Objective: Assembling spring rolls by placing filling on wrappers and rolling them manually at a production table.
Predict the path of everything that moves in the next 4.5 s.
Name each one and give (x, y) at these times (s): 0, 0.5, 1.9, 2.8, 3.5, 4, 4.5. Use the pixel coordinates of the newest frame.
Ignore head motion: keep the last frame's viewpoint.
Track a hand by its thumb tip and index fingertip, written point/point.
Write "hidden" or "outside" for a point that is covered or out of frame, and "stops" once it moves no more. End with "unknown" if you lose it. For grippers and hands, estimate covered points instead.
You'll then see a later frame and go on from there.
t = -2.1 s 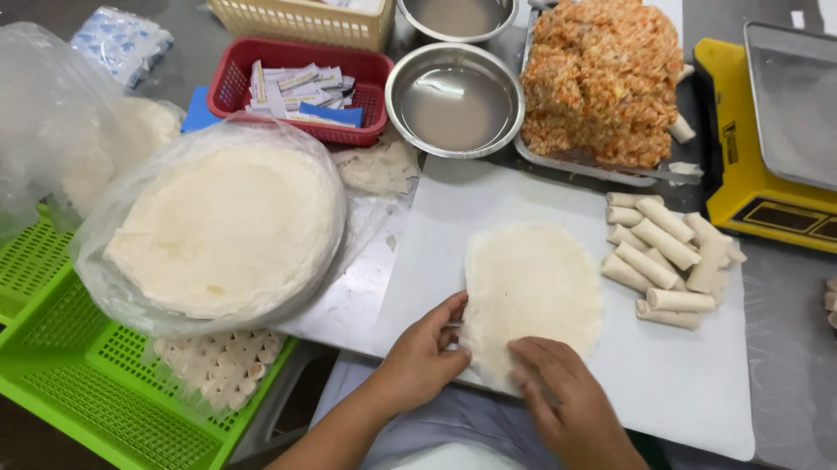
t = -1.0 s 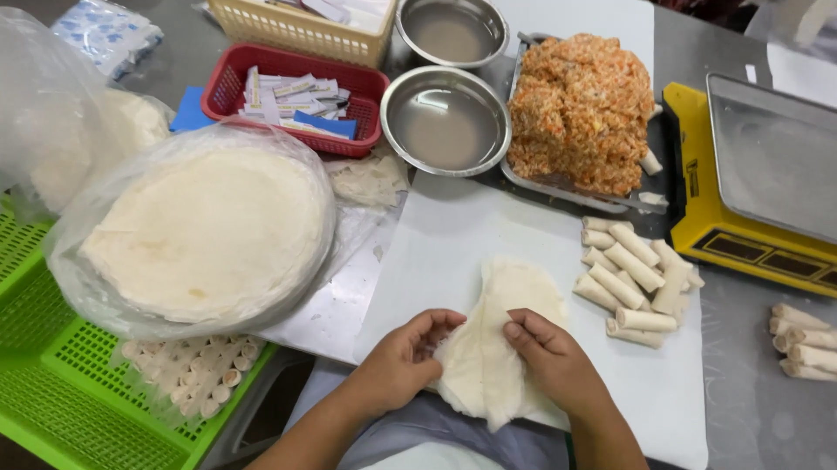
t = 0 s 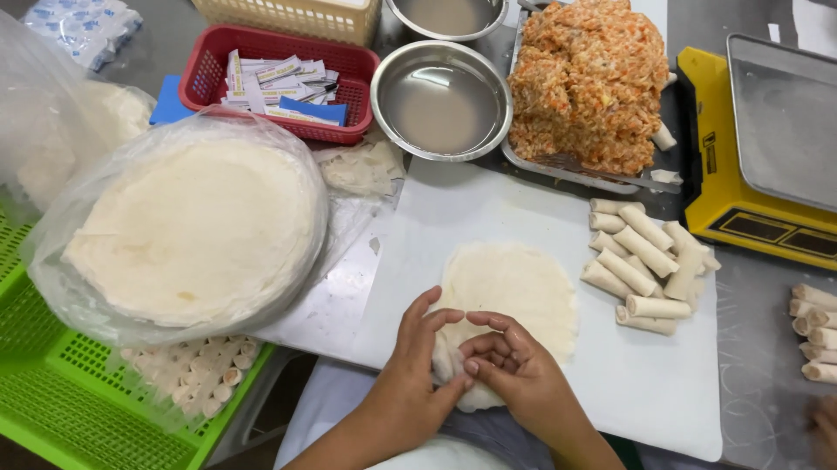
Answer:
thin stack of round wrappers: (507, 313) (500, 320) (460, 312) (134, 210) (149, 214) stops
spring roll wrapper / spring roll: hidden (497, 349) (509, 308) (593, 264) (493, 292) (489, 303) (487, 315)
left hand: (467, 376)/(464, 318) (428, 371)/(451, 345) (418, 323)/(440, 287) (82, 249)/(14, 201) (477, 386)/(477, 347) (417, 296)/(435, 283) (456, 341)/(450, 325)
right hand: (470, 364)/(468, 320) (524, 332)/(507, 295) (524, 287)/(512, 279) (644, 244)/(654, 184) (577, 349)/(578, 318) (552, 359)/(545, 338) (547, 367)/(536, 352)

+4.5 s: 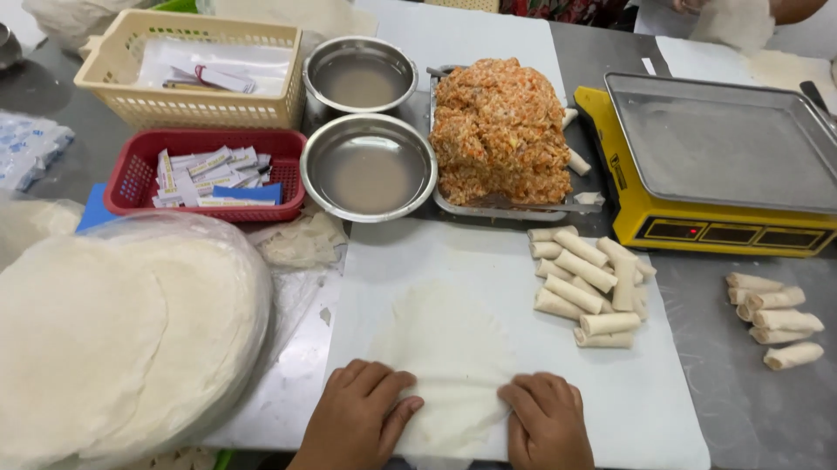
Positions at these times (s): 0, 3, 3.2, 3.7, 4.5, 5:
spring roll wrapper / spring roll: (447, 366) (449, 339) (455, 344) (444, 352) stops
metal fork: (560, 208) (526, 191) (535, 183) (493, 393) (491, 418) (512, 297)
left hand: (417, 400)/(410, 384) (459, 397)/(467, 374) (459, 425)/(481, 393) (425, 428)/(428, 428) (428, 416)/(431, 425) (434, 419)/(439, 420)
right hand: (518, 407)/(504, 393) (555, 197)/(536, 191) (557, 199)/(546, 185) (556, 399)/(528, 379) (561, 435)/(509, 400) (577, 338)/(545, 308)

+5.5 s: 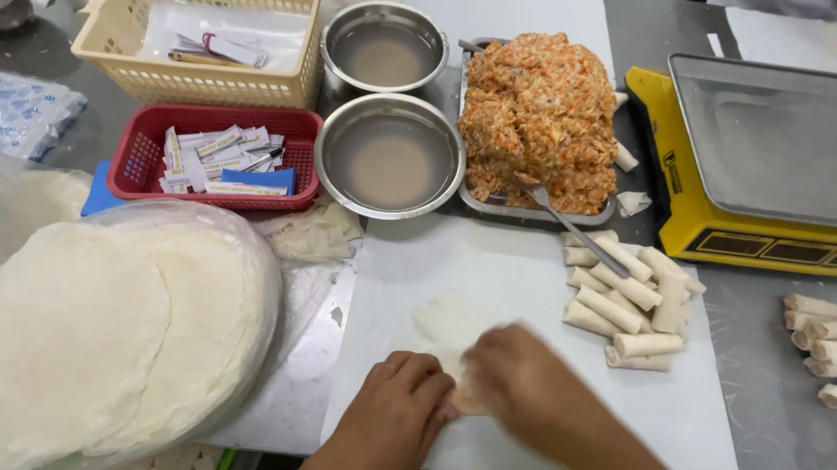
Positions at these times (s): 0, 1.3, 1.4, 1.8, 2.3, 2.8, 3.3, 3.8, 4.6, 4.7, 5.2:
spring roll wrapper / spring roll: (455, 352) (454, 356) (456, 355) (457, 358) (460, 363) (460, 359) (468, 356) (482, 356) (468, 345) (465, 343) (461, 347)
left hand: (453, 406)/(447, 382) (427, 385)/(419, 388) (427, 384)/(419, 388) (428, 387)/(422, 391) (436, 407)/(425, 410) (421, 377)/(413, 376) (406, 393)/(405, 389) (444, 412)/(453, 403) (440, 409)/(457, 400) (439, 413)/(452, 393) (454, 381)/(458, 378)
right hand: (476, 356)/(472, 354) (480, 371)/(475, 350) (481, 372)/(475, 351) (480, 373)/(474, 354) (480, 370)/(476, 347) (493, 366)/(493, 338) (426, 418)/(426, 375) (484, 430)/(467, 377) (485, 433)/(474, 396) (479, 433)/(465, 402) (466, 389)/(462, 386)

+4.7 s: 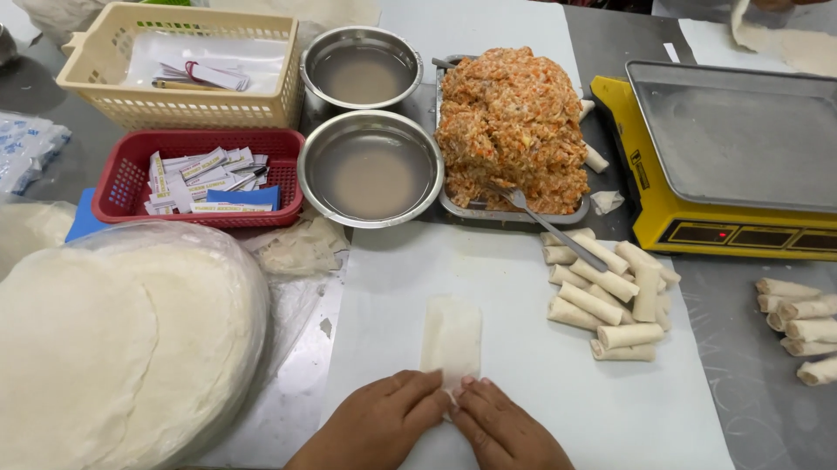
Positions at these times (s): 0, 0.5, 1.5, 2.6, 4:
spring roll wrapper / spring roll: (451, 347) (447, 351) (444, 367) (450, 401) (452, 388)
left hand: (430, 419)/(441, 398) (443, 385)/(446, 383) (435, 403)/(442, 395) (444, 427)/(446, 419) (435, 405)/(435, 393)
right hand: (469, 436)/(454, 405) (454, 391)/(450, 389) (456, 214)/(416, 198) (531, 380)/(461, 347) (460, 411)/(461, 396)

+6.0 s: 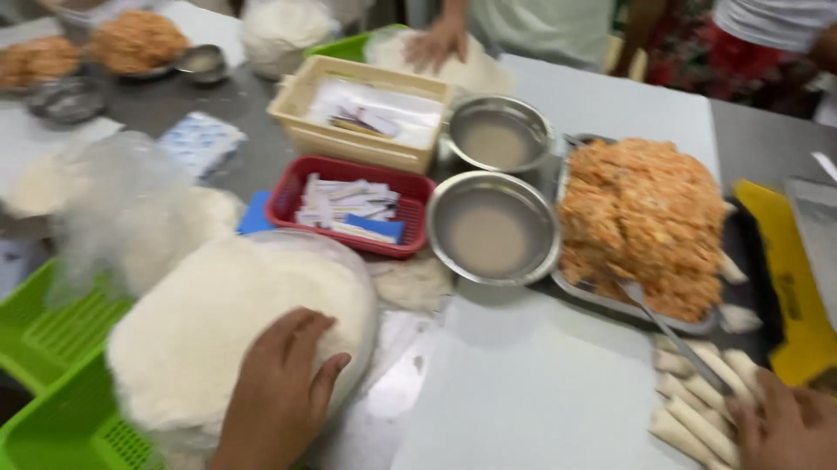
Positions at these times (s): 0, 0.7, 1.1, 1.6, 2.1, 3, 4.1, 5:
thin stack of round wrappers: (209, 339) (302, 331) (537, 410) (544, 403) (547, 398) (550, 407) (524, 453) (524, 465)
spring roll wrapper / spring roll: (745, 372) (734, 358) stops
translucent wrapper with small holes: hidden hidden hidden hidden hidden hidden (556, 414) (577, 447)
left hand: (347, 365)/(335, 332) (253, 335)/(269, 333) (464, 382)/(475, 374) (476, 447)/(473, 386) (484, 460)/(481, 387) (503, 452)/(482, 393) (490, 422)/(503, 407) (503, 444)/(498, 434)
right hand: (746, 396)/(778, 370) (569, 453)/(583, 410) outside/(565, 417) outside/(500, 443) outside/(495, 454) (529, 445)/(509, 435) (581, 433)/(571, 423) outside/(587, 409)

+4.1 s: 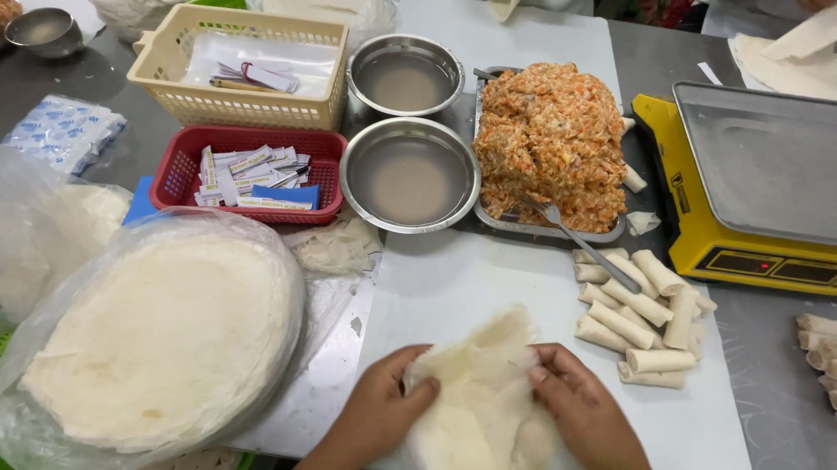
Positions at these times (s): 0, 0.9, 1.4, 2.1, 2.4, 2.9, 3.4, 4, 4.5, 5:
thin stack of round wrappers: (473, 405) (467, 420) (471, 409) (437, 362) (407, 355) (450, 407) (420, 379) (149, 309) stops
translucent wrapper with small holes: (504, 359) (524, 387) (524, 368) (527, 379) (536, 401) (486, 443) (478, 409) (535, 412) (495, 337) (522, 310)
left hand: (439, 382)/(452, 364) (449, 402)/(442, 394) (438, 367)/(443, 355) (379, 362)/(397, 327) (335, 345)/(345, 314) (412, 436)/(418, 407) (388, 413)/(389, 399) (113, 291)/(53, 262) (458, 338)/(458, 288) (496, 290)/(489, 284)
right hand: (530, 371)/(521, 364) (583, 397)/(532, 348) (523, 376)/(535, 346) (544, 356)/(533, 332) (566, 379)/(562, 346) (475, 390)/(465, 373) (473, 375)/(479, 358) (534, 364)/(519, 368) (534, 360)/(523, 341) (559, 344)/(562, 336)

